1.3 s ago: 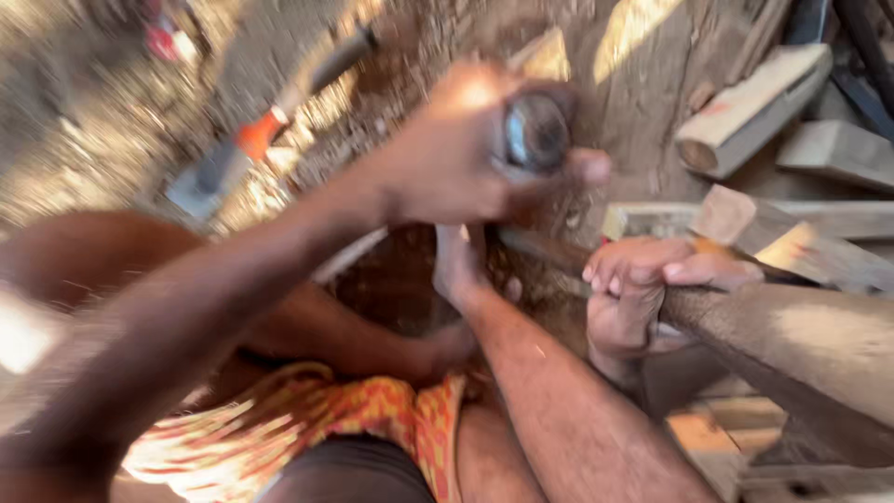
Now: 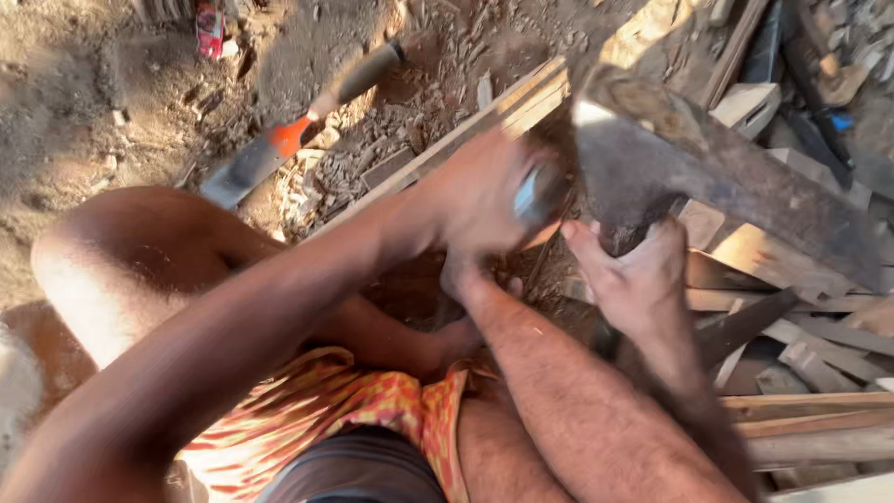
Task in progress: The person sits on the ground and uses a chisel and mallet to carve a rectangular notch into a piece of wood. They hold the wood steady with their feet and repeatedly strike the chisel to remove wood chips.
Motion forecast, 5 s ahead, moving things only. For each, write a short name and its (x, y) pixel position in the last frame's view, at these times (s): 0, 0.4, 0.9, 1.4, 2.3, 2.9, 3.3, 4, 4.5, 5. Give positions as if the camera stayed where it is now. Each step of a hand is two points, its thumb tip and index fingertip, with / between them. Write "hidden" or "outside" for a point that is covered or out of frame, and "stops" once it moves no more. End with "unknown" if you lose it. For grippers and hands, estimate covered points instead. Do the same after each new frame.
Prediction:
chisel with metal-ringed handle: (538, 196) (584, 130) (572, 159) (548, 187) (574, 85) (528, 180) (500, 197) (429, 252) (557, 126) (500, 201)
adze-like mallet with wooden handle: (670, 175) (729, 274) (759, 321) (663, 199) (741, 283) (826, 339) (893, 365) (683, 256) (744, 295) (738, 310)
left hand: (523, 231)/(532, 204) (576, 158)/(580, 131) (595, 202)/(565, 175) (550, 223)/(557, 195) (597, 114)/(583, 111) (549, 216)/(534, 186) (537, 225)/(529, 190) (482, 244)/(480, 221) (579, 148)/(551, 142) (542, 227)/(513, 201)
right hand: (463, 216)/(480, 212) (628, 231)/(662, 237) (658, 264)/(680, 274) (571, 242)/(589, 268) (627, 239)/(660, 247) (419, 221)/(429, 203) (445, 216)/(459, 191) (564, 231)/(581, 224) (649, 230)/(681, 246) (641, 246)/(692, 246)

